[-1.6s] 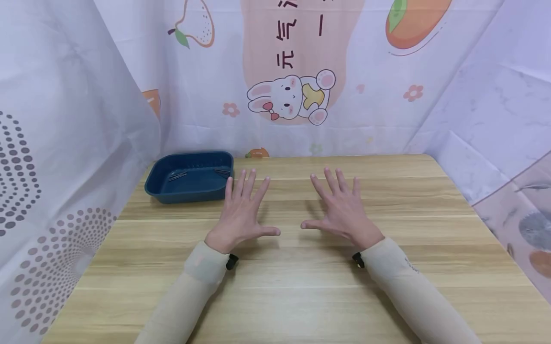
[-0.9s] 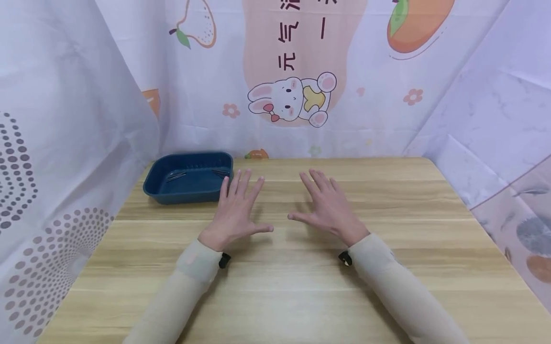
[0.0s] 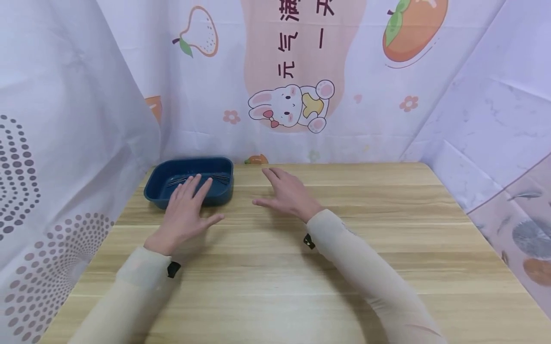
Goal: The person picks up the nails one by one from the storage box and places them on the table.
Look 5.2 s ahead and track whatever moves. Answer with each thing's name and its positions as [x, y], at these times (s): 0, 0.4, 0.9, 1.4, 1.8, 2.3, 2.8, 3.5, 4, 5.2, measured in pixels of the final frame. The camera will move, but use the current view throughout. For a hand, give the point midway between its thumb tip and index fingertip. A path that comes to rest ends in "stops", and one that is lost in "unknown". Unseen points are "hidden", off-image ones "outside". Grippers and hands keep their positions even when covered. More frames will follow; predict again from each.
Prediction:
dark blue plastic storage box: [189, 183] [189, 183] [189, 183] [188, 183] [188, 183] [188, 182] [189, 183] [197, 184] [204, 185] [224, 186]
left hand: [213, 199] [183, 190] [150, 180] [144, 186] [146, 187] [145, 187] [147, 189] [157, 189] [166, 191] [186, 192]
right hand: [255, 185] [240, 181] [228, 177] [219, 180] [215, 181] [217, 181] [218, 182] [227, 183] [235, 183] unknown

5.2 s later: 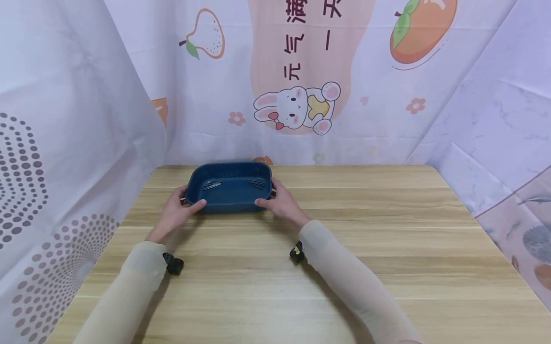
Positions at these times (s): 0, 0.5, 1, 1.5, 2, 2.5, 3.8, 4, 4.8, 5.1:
dark blue plastic storage box: [229, 187] [237, 188] [245, 188] [253, 188] [261, 189] [268, 189] [284, 191] [285, 191] stops
left hand: [191, 193] [199, 193] [207, 193] [216, 193] [224, 194] [231, 194] [246, 196] stops

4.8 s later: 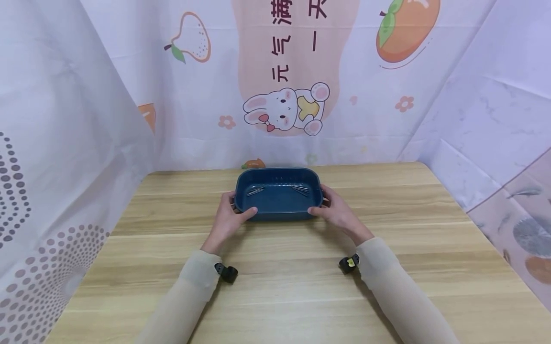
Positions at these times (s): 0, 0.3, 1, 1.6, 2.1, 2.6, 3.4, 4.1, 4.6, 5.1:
right hand: [312, 196] [312, 197] [302, 178] [268, 179] [262, 185] [258, 191] [256, 198] [255, 197] [257, 193] [261, 187]

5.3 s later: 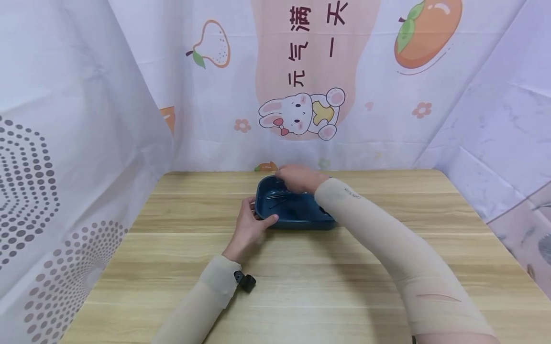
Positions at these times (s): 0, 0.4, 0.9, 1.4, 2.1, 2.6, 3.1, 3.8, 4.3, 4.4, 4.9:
right hand: [277, 184] [295, 183] [319, 189] [343, 193] [360, 198] [358, 203] [357, 205] [356, 205] [357, 198] [357, 194] [339, 181]

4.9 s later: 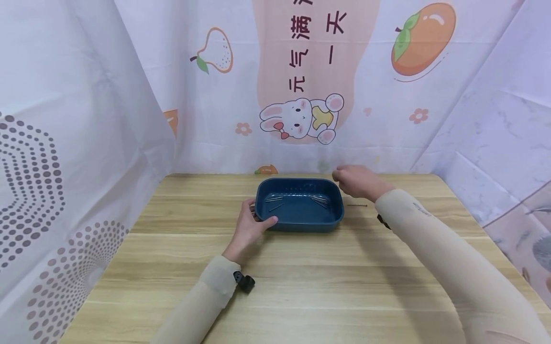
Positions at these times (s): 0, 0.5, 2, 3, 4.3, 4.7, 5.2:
right hand: [338, 184] [314, 184] [269, 204] [266, 212] [286, 190] [303, 188] [322, 189]

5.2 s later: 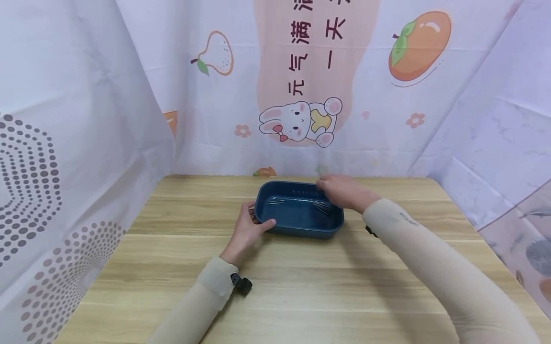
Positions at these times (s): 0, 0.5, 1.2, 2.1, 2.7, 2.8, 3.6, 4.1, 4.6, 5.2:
right hand: [321, 192] [338, 194] [348, 204] [352, 216] [351, 216] [350, 215] [350, 208] [338, 197] [323, 196] [299, 191]

